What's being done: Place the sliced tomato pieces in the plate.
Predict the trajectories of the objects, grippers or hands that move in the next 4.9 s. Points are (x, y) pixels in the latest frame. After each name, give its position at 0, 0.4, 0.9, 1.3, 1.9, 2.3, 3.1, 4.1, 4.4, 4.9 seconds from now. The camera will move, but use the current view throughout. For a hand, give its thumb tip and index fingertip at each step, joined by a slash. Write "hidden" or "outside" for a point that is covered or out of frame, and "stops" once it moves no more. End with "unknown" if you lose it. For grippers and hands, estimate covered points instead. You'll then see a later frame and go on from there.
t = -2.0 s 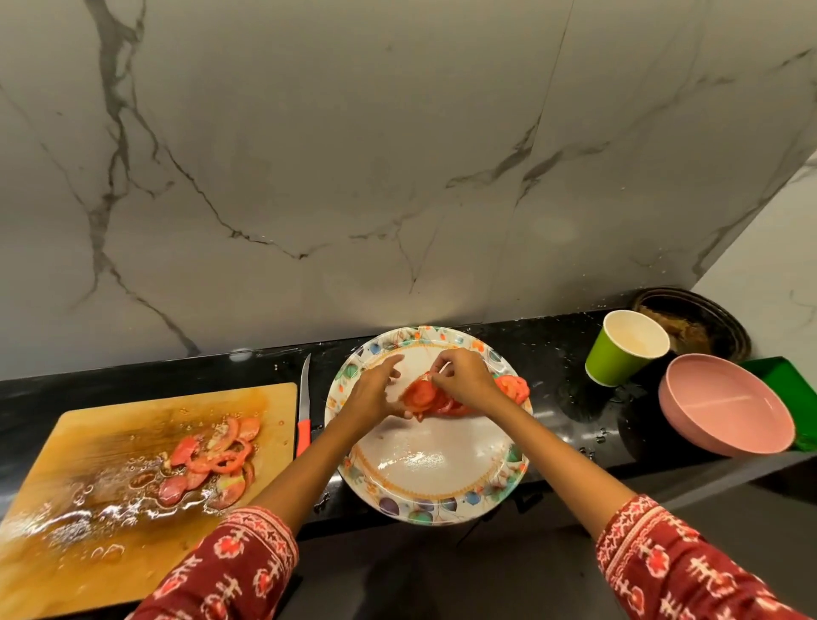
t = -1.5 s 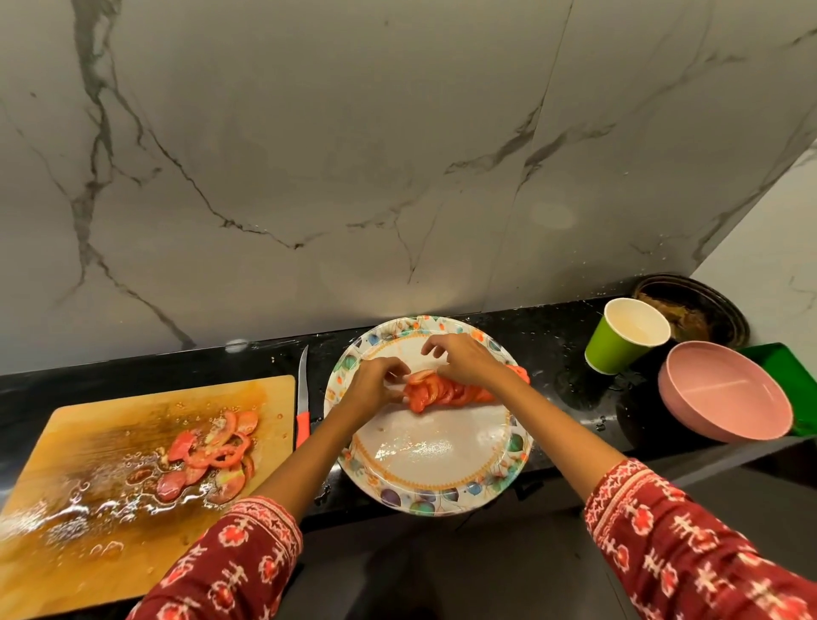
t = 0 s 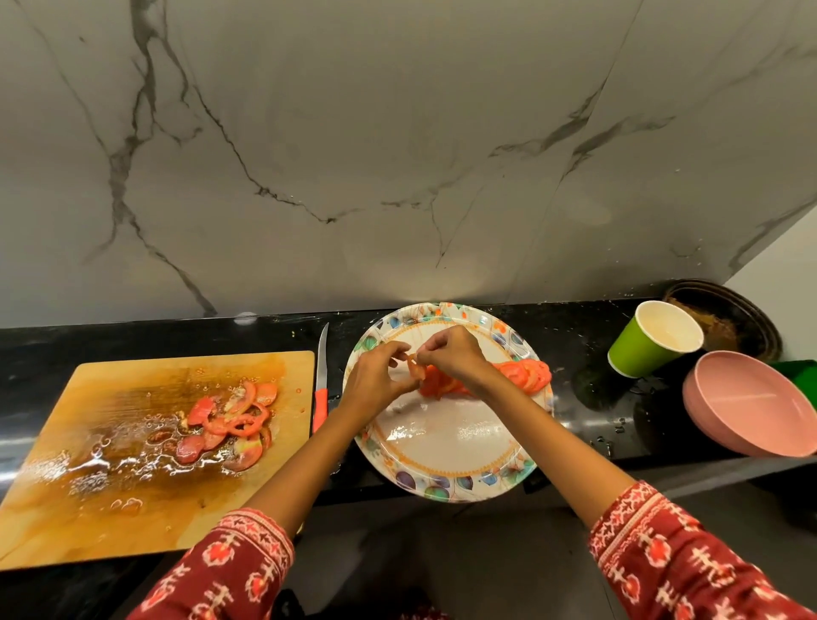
thin tomato slice: (415, 369) (395, 371) (398, 392) (397, 387) (419, 387) (428, 383) (434, 380) (421, 387) stops
small red tomato slice: (430, 382) (430, 382) (430, 389) (452, 357) hidden hidden hidden hidden hidden hidden
ring-shaped tomato slice: (249, 421) (249, 421) (249, 421) (249, 421) (249, 421) (249, 421) (249, 421) (250, 417) (244, 410) (270, 398)
left hand: (423, 375)/(408, 342) (407, 380)/(405, 356) (388, 383)/(397, 376) (397, 371)/(408, 365) (428, 360)/(434, 344) (437, 395)/(436, 345) (443, 393)/(436, 350) (75, 451)/(85, 429) (101, 440)/(111, 420) (158, 429)/(169, 405)
right hand: (417, 354)/(416, 357) (423, 360)/(418, 346) (419, 379)/(412, 368) (461, 342)/(450, 334) (478, 348)/(466, 343) (471, 369)/(464, 349) (442, 394)/(440, 344) (239, 425)/(268, 396) (256, 417)/(259, 395) (288, 388)/(283, 381)

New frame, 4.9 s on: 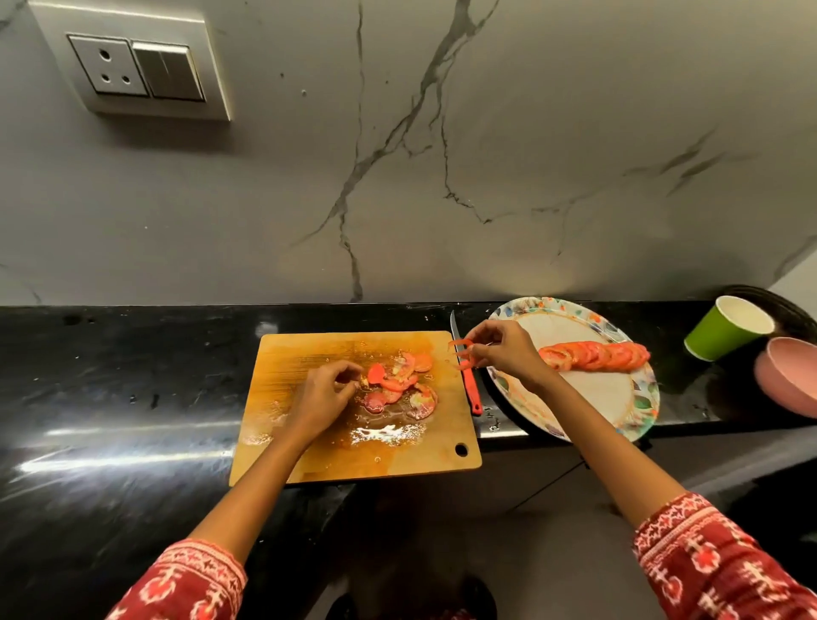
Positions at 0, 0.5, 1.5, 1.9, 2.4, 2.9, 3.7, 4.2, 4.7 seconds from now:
ring-shaped tomato slice: (462, 354) (458, 362) (551, 330) (556, 352) (568, 353) hidden hidden hidden hidden
round red tomato slice: (375, 400) (375, 400) (443, 368) (525, 363) (552, 354) stops
small round tomato slice: (423, 362) (423, 362) (423, 362) (423, 362) (423, 362) (423, 362) (426, 360) (413, 346) (345, 359)
left hand: (357, 382)/(361, 365) (364, 388)/(367, 371) (441, 367)/(444, 359) (520, 366)/(524, 360) (540, 349)/(538, 334) (538, 355)/(536, 351) (360, 374)/(359, 355) (354, 375)/(356, 364) (342, 364)/(344, 355)
right hand: (470, 349)/(468, 342) (465, 359)/(463, 353) (559, 330)/(559, 320) (565, 347)/(557, 337) (562, 329)/(558, 325) (575, 323)/(572, 322) (437, 355)/(433, 349) (417, 340)/(415, 339) (406, 352)/(412, 348)

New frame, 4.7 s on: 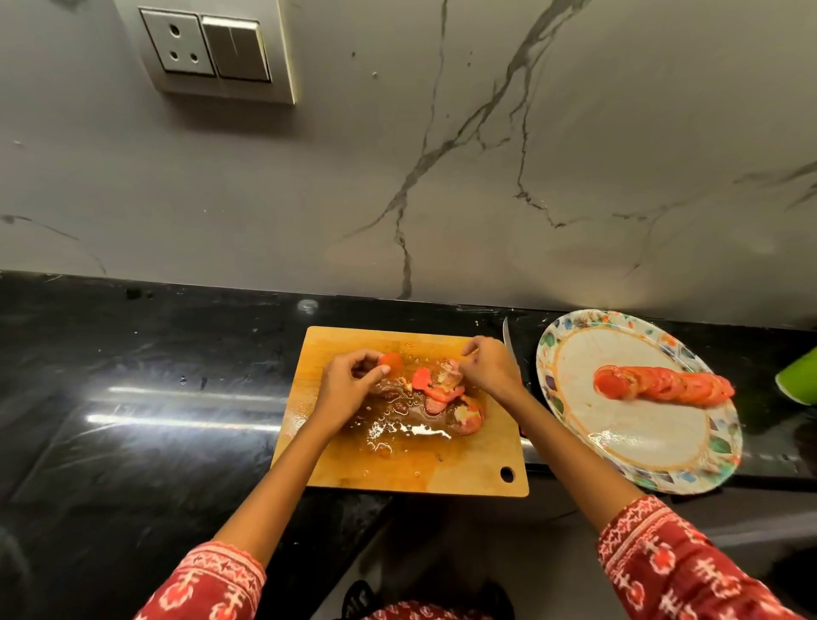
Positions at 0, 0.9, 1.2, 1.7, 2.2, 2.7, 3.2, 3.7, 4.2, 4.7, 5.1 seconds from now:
small round tomato slice: (391, 364) (435, 366) (497, 366) (553, 369) (586, 369) (625, 357) (604, 379) stops
pale seedy tomato slice: (448, 375) (505, 350) (608, 359) (600, 375) (607, 379) (609, 380) hidden hidden hidden hidden hidden
tomato slice with yellow core: (467, 414) (467, 414) (467, 414) (467, 414) (467, 414) (467, 414) (467, 414) (467, 414) (467, 414) (472, 410) (467, 385)
left hand: (387, 369)/(391, 360) (432, 370)/(435, 362) (496, 369)/(497, 364) (551, 373)/(549, 366) (579, 372)/(578, 366) (576, 373)/(576, 364) (585, 383)/(593, 374) (578, 378)/(583, 365) (444, 370)/(447, 356) (403, 389)/(406, 373) (421, 397)/(421, 377)
right hand: (455, 360)/(461, 356) (516, 342)/(516, 345) (615, 354)/(619, 353) (618, 361)/(621, 369) (611, 364)/(605, 356) (632, 353)/(622, 346) (602, 364)/(595, 362) (606, 357)/(601, 353) (500, 377)/(497, 376) (474, 403)/(473, 395) (469, 376)/(470, 367)

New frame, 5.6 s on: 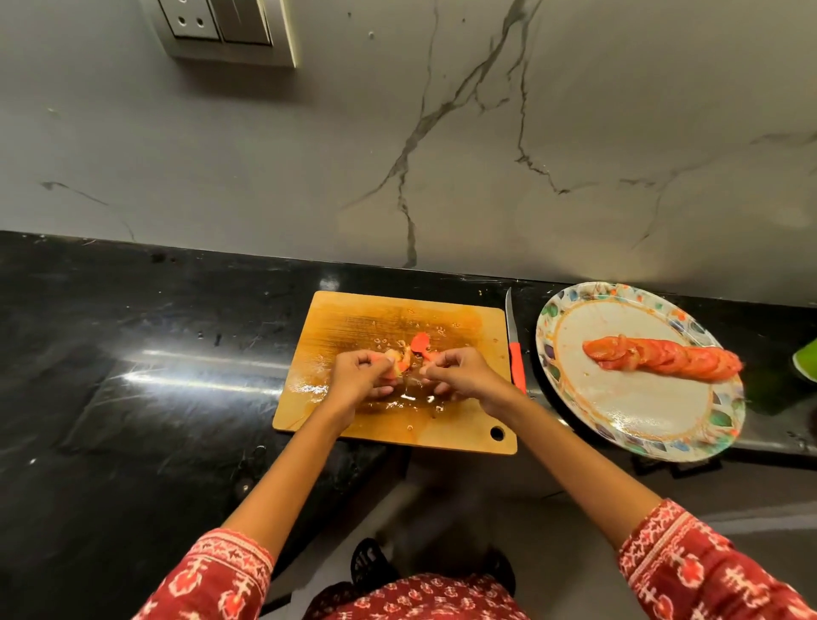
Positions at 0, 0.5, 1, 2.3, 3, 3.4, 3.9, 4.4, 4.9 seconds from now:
tomato slice with yellow core: (397, 363) (372, 363) (364, 363) (529, 328) (587, 329) (614, 332) (651, 332) (650, 324) (606, 346)
curved tomato strip: (430, 359) (432, 357) (436, 357) (606, 321) (586, 347) hidden hidden hidden hidden
left hand: (389, 361)/(393, 363) (368, 368)/(369, 351) (358, 346)/(364, 342) (514, 318)/(519, 309) (570, 318)/(575, 314) (596, 320)/(602, 313) (611, 368)/(581, 314) (599, 365)/(584, 316) (599, 369)/(572, 325)
right hand: (423, 373)/(425, 372) (440, 346)/(437, 349) (447, 347)/(445, 342) (635, 321)/(629, 319) (609, 337)/(607, 335) (614, 316)/(611, 314) (660, 327)/(657, 321) (652, 316)/(647, 312) (617, 335)/(613, 332)

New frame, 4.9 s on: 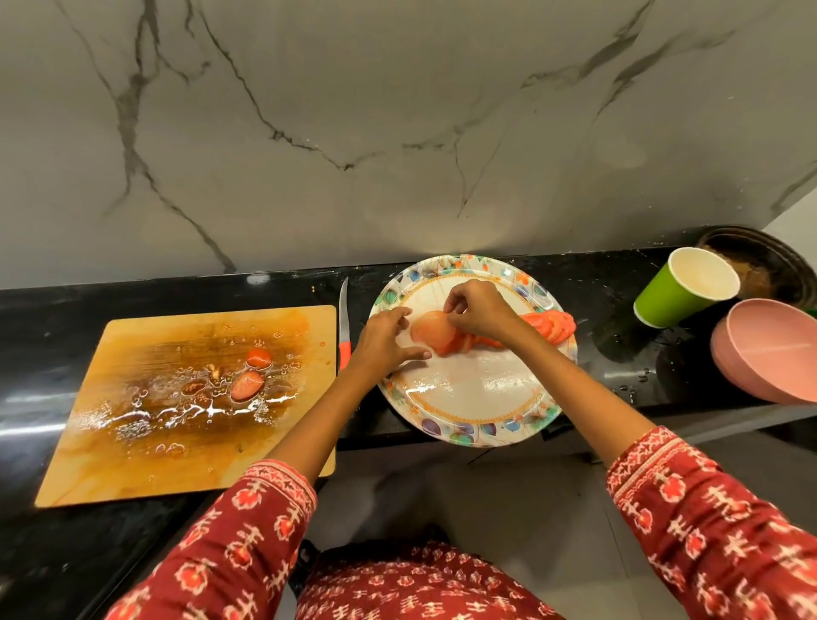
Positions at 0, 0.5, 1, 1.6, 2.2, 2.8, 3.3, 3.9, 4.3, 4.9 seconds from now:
bright red tomato end piece: (258, 358) (258, 358) (258, 358) (270, 348) (297, 333) (437, 302) (430, 329) hidden hidden hidden
oval tomato end slice: (246, 386) (246, 386) (246, 386) (248, 381) (250, 380) (370, 341) (408, 333) (421, 337) stops
left hand: (432, 356)/(409, 311) (438, 347)/(419, 310) (357, 345)/(350, 321) (241, 385)/(236, 359) (247, 381)/(251, 372) (364, 344)/(366, 333) (396, 330)/(409, 328) (414, 330)/(415, 308) (435, 354)/(420, 312) (448, 357)/(427, 311)
right hand: (449, 316)/(447, 313) (455, 311)/(456, 311) (406, 306)/(408, 311) (252, 348)/(244, 341) (268, 340)/(272, 335) (435, 300)/(428, 291) (433, 319)/(429, 317) (459, 298)/(458, 297) (446, 347)/(439, 301) (465, 345)/(469, 295)

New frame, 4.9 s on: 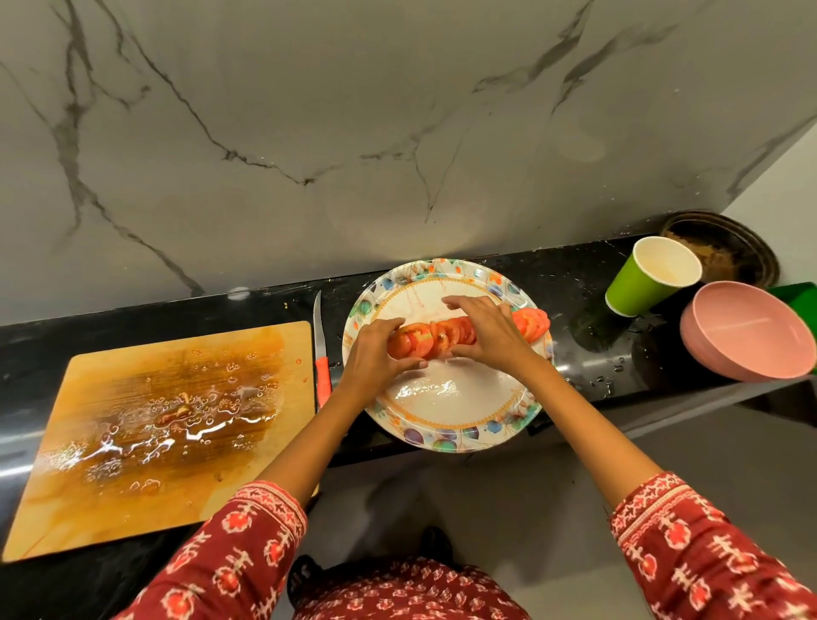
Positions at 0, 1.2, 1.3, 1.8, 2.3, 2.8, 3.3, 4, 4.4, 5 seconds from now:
row of overlapping tomato slices: (465, 332) (480, 332) (479, 332) (478, 330) (475, 332) (475, 333) (464, 334) (463, 334) (481, 333) (482, 331)
left hand: (426, 364)/(402, 319) (421, 359)/(409, 322) (424, 358)/(408, 323) (421, 356)/(408, 321) (412, 357)/(405, 321) (426, 358)/(408, 311) (423, 362)/(403, 313) (413, 362)/(394, 324) (445, 362)/(415, 310) (440, 349)/(417, 312)
right hand: (442, 350)/(442, 299) (418, 356)/(410, 299) (419, 354)/(409, 300) (413, 350)/(406, 296) (419, 353)/(414, 291) (425, 351)/(418, 293) (435, 334)/(429, 288) (451, 320)/(448, 286) (439, 351)/(426, 297) (436, 351)/(426, 289)

